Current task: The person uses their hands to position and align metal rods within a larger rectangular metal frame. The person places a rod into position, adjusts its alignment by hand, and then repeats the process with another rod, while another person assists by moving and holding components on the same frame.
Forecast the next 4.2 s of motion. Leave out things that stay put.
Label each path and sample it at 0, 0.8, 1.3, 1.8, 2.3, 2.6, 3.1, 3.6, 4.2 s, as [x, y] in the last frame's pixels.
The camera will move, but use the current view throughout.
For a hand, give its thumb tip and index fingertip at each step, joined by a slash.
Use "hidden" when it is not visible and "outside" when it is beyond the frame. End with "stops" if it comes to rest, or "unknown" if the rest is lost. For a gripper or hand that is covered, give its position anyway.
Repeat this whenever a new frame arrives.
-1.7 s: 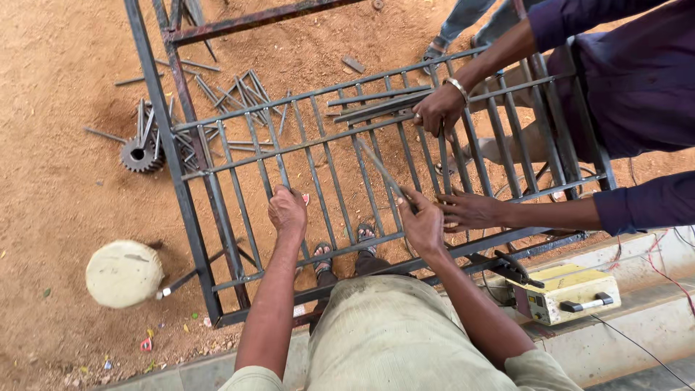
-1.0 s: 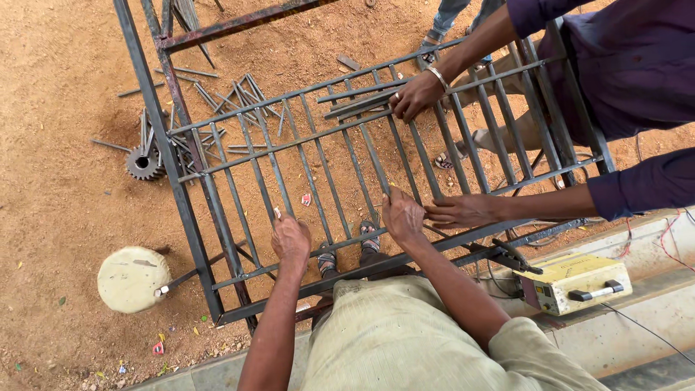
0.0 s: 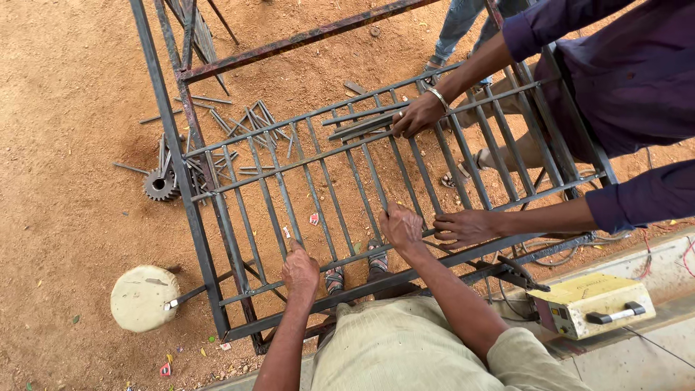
short rusty metal pipe: hidden hidden hidden hidden outside outside [461, 81] [428, 146] [445, 170]
left hand: [303, 259]/[291, 243] [305, 260]/[297, 249] [307, 261]/[296, 253] [307, 262]/[297, 255] [308, 264]/[283, 246] [307, 263]/[282, 246] [308, 261]/[282, 243] [308, 262]/[298, 261] [312, 260]/[301, 262]
right hand: [383, 210]/[390, 215] [383, 209]/[388, 210] [368, 175]/[373, 176] [366, 171]/[371, 174] [420, 36]/[462, 5] outside [466, 77]/[458, 51] [454, 142]/[423, 142] [446, 165]/[426, 156]

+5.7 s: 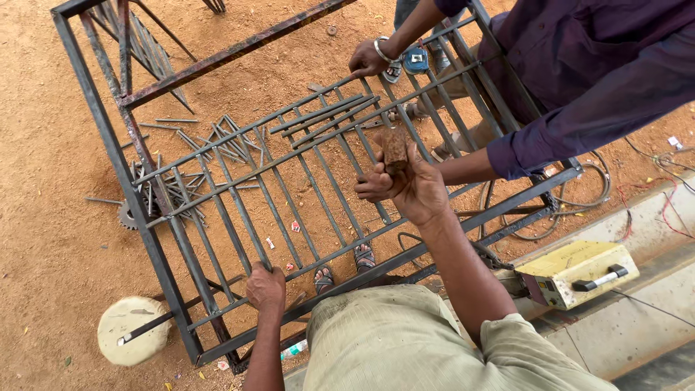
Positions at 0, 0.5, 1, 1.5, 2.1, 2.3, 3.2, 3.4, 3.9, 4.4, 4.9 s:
grey metal rod: [251, 228] [249, 227] [249, 229] [251, 229] [251, 222] [251, 221] [252, 218] [252, 221] [261, 220] [265, 218] [269, 217]
short rusty metal pipe: [394, 150] [387, 155] [387, 149] [398, 138] [406, 77] [411, 45] outside outside [420, 9] hidden hidden
left hand: [273, 269]/[266, 270] [271, 269]/[265, 271] [273, 270]/[266, 271] [273, 271]/[264, 272] [280, 263]/[271, 267] [277, 265]/[270, 268] [281, 266]/[272, 268] [280, 267]/[272, 269] [288, 259]/[282, 264] [291, 256]/[287, 256] [294, 252]/[291, 252]
right hand: [417, 143]/[385, 154] [393, 162]/[385, 147] [396, 156]/[398, 136] [419, 132]/[396, 131] [423, 72]/[404, 72] [429, 42]/[408, 44] outside outside [436, 0]/[423, 2] [389, 156]/[384, 156] [371, 230]/[367, 223]

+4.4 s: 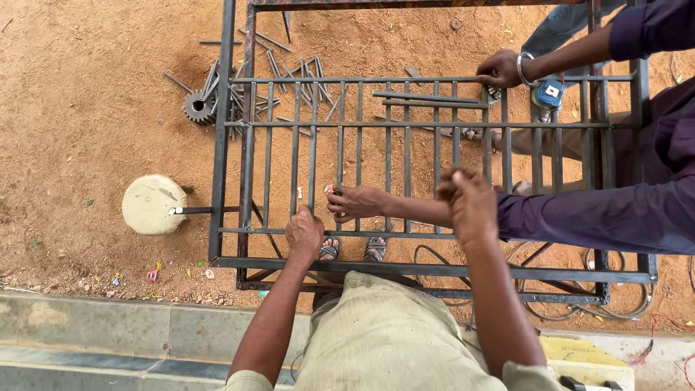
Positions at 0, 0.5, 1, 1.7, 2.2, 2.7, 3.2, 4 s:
grey metal rod: [340, 168] [340, 168] [340, 168] [346, 175] [345, 170] [351, 166] [346, 163] [361, 163]
left hand: [312, 219]/[309, 218] [316, 216]/[314, 215] [333, 204]/[318, 187] [351, 214]/[346, 216] [351, 210]/[345, 217] [361, 210]/[343, 202] [346, 207]/[335, 211] [370, 210]/[352, 197]
right hand: [458, 175]/[453, 172] [402, 234]/[401, 226] [413, 263]/[410, 251] [426, 259]/[425, 252] [425, 256]/[424, 247] [426, 263]/[426, 258] [418, 261]/[418, 259] [424, 271]/[426, 268]

